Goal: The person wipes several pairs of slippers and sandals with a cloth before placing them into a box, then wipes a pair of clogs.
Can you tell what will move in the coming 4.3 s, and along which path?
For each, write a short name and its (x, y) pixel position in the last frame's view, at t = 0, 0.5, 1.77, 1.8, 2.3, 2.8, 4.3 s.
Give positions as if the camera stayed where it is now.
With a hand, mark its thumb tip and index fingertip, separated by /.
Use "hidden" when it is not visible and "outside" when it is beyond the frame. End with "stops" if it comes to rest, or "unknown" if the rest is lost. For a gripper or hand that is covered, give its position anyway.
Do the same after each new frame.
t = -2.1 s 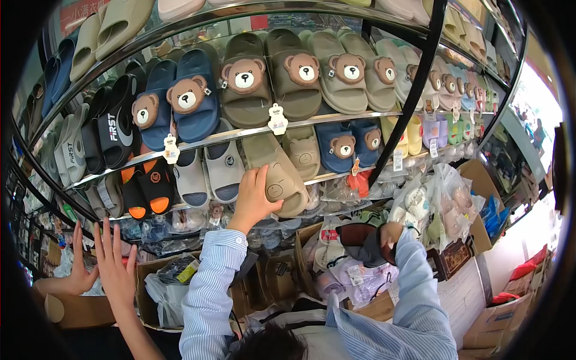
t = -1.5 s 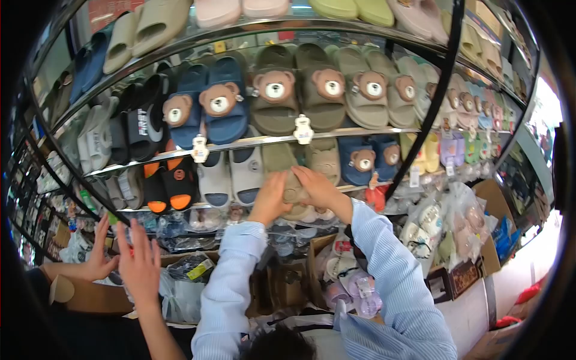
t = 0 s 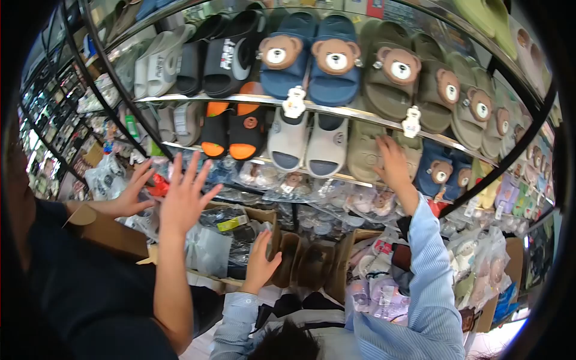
left hand: (280, 254)/(270, 233) (297, 233)/(331, 248) (367, 273)/(374, 272) (374, 278)/(381, 276) (409, 293)/(412, 293) (329, 272)/(333, 264) (154, 232)/(155, 207)
right hand: (375, 171)/(378, 141) (358, 234)/(367, 212) (384, 250)/(388, 238) (386, 249)/(390, 237) (435, 261)/(441, 253) (440, 259)/(445, 251) (333, 221)/(333, 210)

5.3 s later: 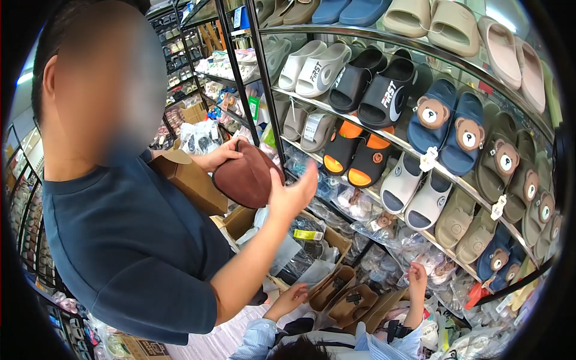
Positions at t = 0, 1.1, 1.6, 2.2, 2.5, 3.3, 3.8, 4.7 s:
left hand: (305, 297)/(307, 285) (309, 299)/(311, 287) (310, 299)/(312, 288) (310, 301)/(313, 289) (310, 300)/(313, 288) (319, 298)/(321, 288) (326, 297)/(329, 285) (319, 301)/(323, 289)
right hand: (410, 272)/(411, 264) (412, 274)/(413, 267) (411, 275)/(411, 269) (411, 277)/(411, 270) (410, 276)/(410, 271) (417, 279)/(418, 273) (423, 283)/(424, 278) (417, 280)/(417, 275)

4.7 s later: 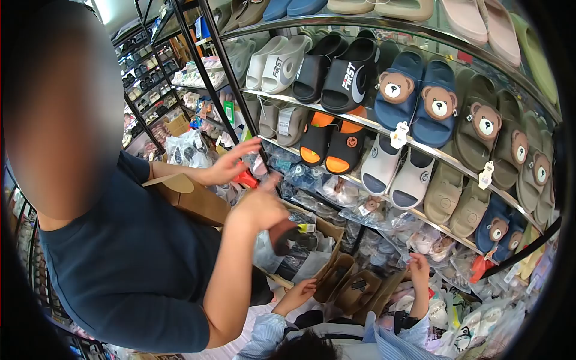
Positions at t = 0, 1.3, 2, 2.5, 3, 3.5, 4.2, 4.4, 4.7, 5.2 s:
left hand: (313, 292)/(315, 280) (324, 285)/(325, 270) (331, 269)/(333, 260) (339, 270)/(343, 261) (339, 272)/(343, 265) (330, 274)/(334, 267) (321, 277)/(325, 267) (320, 261)/(336, 254) (330, 268)/(350, 267) (339, 267)/(359, 268)
right hand: (411, 260)/(411, 255) (391, 268)/(392, 261) (399, 274)/(401, 268) (424, 279)/(426, 273) (438, 263)/(438, 255) (419, 253)/(418, 247) (403, 261)/(401, 257) (402, 265)/(401, 261) (402, 270)/(400, 265) (403, 274)/(404, 266)

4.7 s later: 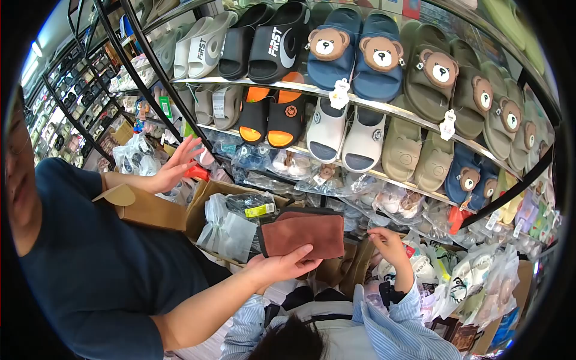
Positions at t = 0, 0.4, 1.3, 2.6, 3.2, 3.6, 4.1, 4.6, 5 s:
brown and gray cleaning cloth: (303, 235) (303, 235) (385, 216) (403, 229) (451, 221) (461, 165) (431, 182) (451, 157) (443, 177)
left hand: (292, 251)/(314, 246) (302, 248)/(324, 246) (328, 256)/(328, 233) (385, 220)/(383, 205) (414, 169)/(415, 150) (412, 162)/(415, 143) (409, 162)/(414, 143) (406, 156)/(411, 141) (403, 150)/(412, 137)
right hand: (373, 237)/(370, 232) (375, 241)/(374, 232) (403, 220)/(413, 199) (406, 224)/(412, 213) (454, 215)/(460, 208) (457, 178)/(467, 163) (427, 196)/(429, 175) (450, 169)/(455, 152) (446, 191)/(446, 172)

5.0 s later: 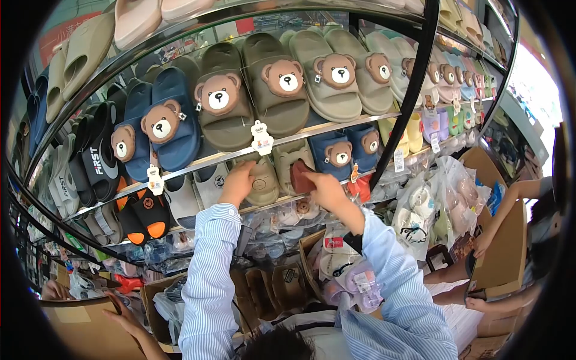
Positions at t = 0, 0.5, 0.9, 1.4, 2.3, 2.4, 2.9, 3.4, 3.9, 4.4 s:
brown and gray cleaning cloth: (302, 177) (283, 192) (274, 206) (276, 202) (303, 162) (299, 165) (243, 170) (243, 168) (230, 194) (223, 194)
gray and navy slipper with round logo: (212, 185) (212, 185) (212, 185) (212, 185) (212, 185) (212, 185) (218, 192) (218, 196) (223, 228) (214, 233)
left hand: (251, 179)/(252, 161) (249, 176)/(254, 161) (249, 174)/(253, 161) (249, 173)/(254, 161) (213, 202)/(209, 182) (212, 201)/(207, 181) (210, 192)/(208, 179) (209, 193)/(209, 181) (218, 238)/(222, 230) (212, 242)/(218, 235)
right hand: (314, 187)/(303, 170) (282, 200)/(269, 187) (269, 218)/(261, 212) (268, 212)/(264, 208) (296, 172)/(286, 156) (294, 176)/(283, 161) (249, 180)/(235, 160) (246, 173)/(238, 156) (231, 208)/(216, 200) (217, 210)/(212, 206)

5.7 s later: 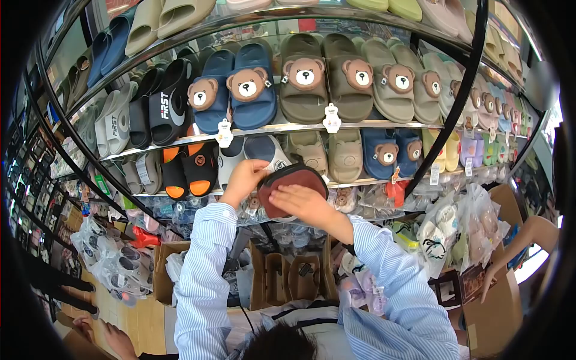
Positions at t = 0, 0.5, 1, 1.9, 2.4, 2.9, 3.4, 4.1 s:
brown and gray cleaning cloth: (292, 190) (302, 201) (332, 163) (321, 146) (285, 154) (249, 161) (240, 188) (236, 187)
left hand: (270, 173)/(269, 165) (268, 172)/(266, 165) (266, 169)/(269, 163) (275, 168)/(267, 143) (259, 194)/(250, 171) (228, 208)/(218, 185) (211, 216)/(208, 194) (210, 227)/(211, 211)
right hand: (289, 209)/(274, 198) (298, 220)/(289, 215) (332, 177)/(324, 161) (315, 156)/(308, 140) (285, 168)/(272, 154) (245, 175)/(233, 163) (233, 201)/(227, 190) (229, 201)/(221, 188)

